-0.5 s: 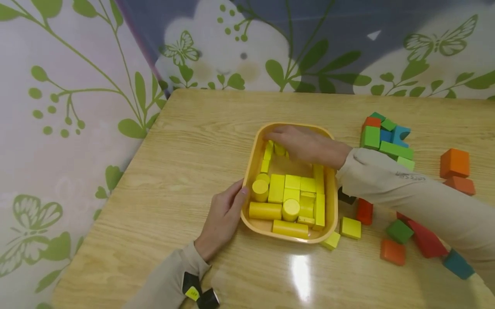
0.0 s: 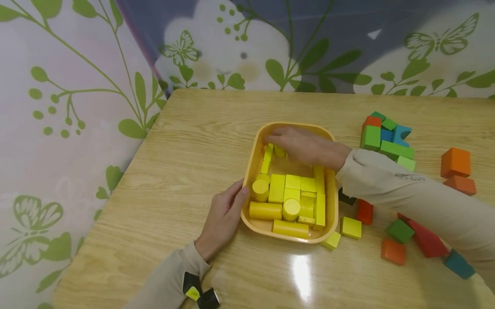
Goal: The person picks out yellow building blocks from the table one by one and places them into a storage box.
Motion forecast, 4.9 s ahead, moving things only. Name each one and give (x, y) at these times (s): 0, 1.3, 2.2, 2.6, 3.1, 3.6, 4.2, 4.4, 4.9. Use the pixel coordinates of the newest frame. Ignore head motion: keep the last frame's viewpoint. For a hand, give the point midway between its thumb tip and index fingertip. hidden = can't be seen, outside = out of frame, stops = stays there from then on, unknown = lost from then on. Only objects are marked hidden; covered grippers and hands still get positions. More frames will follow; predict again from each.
yellow rectangular block: (351, 227) (351, 227) (353, 227) (368, 208) (368, 192) (288, 159) (280, 165) (275, 165) (272, 166)
small yellow cube: (331, 240) (331, 240) (339, 233) (346, 205) stops
right hand: (268, 150) (341, 227) (335, 228) (349, 210) (360, 191) (292, 163) (277, 163) (272, 161) (270, 159)

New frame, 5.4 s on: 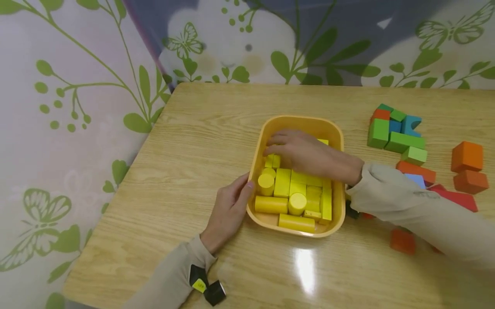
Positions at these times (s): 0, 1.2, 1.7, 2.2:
small yellow cube: (353, 201) (353, 201) (358, 174) (289, 144)
right hand: (272, 155) (344, 183) (342, 175) (287, 144)

